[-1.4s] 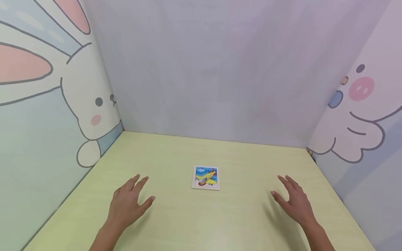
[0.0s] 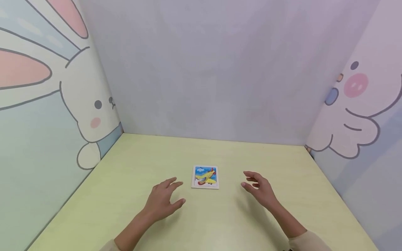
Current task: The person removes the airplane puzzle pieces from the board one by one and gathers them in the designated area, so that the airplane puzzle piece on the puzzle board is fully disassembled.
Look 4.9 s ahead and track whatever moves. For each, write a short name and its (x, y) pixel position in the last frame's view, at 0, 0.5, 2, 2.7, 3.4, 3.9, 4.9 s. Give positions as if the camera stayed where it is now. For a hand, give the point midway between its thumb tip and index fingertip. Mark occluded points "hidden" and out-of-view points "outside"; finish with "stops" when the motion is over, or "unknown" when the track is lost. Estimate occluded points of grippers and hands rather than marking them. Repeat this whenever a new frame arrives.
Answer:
right hand: (245, 181) (235, 178) (208, 167) (201, 168) (200, 170) (200, 170) (202, 166)

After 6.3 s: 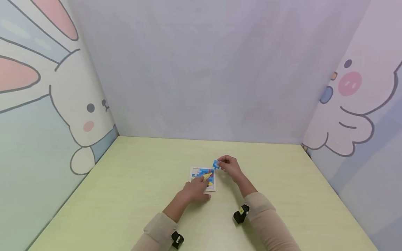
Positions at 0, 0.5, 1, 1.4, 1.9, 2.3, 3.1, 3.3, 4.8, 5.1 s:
right hand: (219, 164) (226, 163) (224, 162) (223, 163) (224, 162) (221, 163) (209, 166) (206, 167) (204, 173) (204, 173)

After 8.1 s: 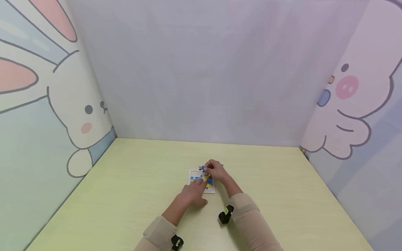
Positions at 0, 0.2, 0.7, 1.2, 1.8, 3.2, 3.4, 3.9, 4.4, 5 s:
blue sky edge puzzle piece: (202, 169) (202, 168) (207, 168) (215, 167) (226, 167) (234, 167) stops
right hand: (204, 170) (205, 170) (211, 169) (218, 169) (229, 167) (238, 166) (238, 166) (233, 167) (224, 168) (214, 171)

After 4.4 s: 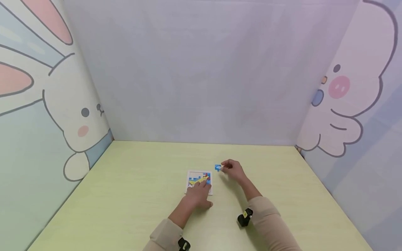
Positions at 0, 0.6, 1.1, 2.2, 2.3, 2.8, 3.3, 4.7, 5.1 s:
corner puzzle piece with airplane tail: (207, 176) (207, 176) (207, 176) (207, 175) (206, 175) (207, 173) (209, 172) (232, 171) (239, 170)
left hand: (211, 198) (211, 198) (211, 197) (211, 197) (211, 196) (211, 197) (212, 195) (194, 200) (194, 201)
right hand: (222, 168) (212, 172) (210, 175) (208, 177) (208, 177) (210, 173) (212, 172) (234, 171) (241, 171)

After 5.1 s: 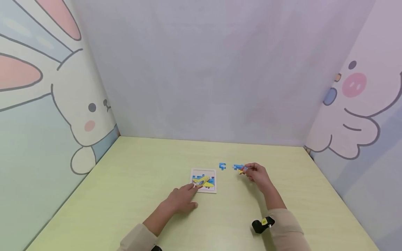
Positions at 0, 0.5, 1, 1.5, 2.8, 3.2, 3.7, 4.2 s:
corner puzzle piece with airplane tail: (244, 169) (254, 167) (256, 169) (255, 170) hidden (254, 169) stops
right hand: (246, 170) (258, 166) (259, 168) (257, 168) (241, 167) (228, 172) (213, 176) (204, 174)

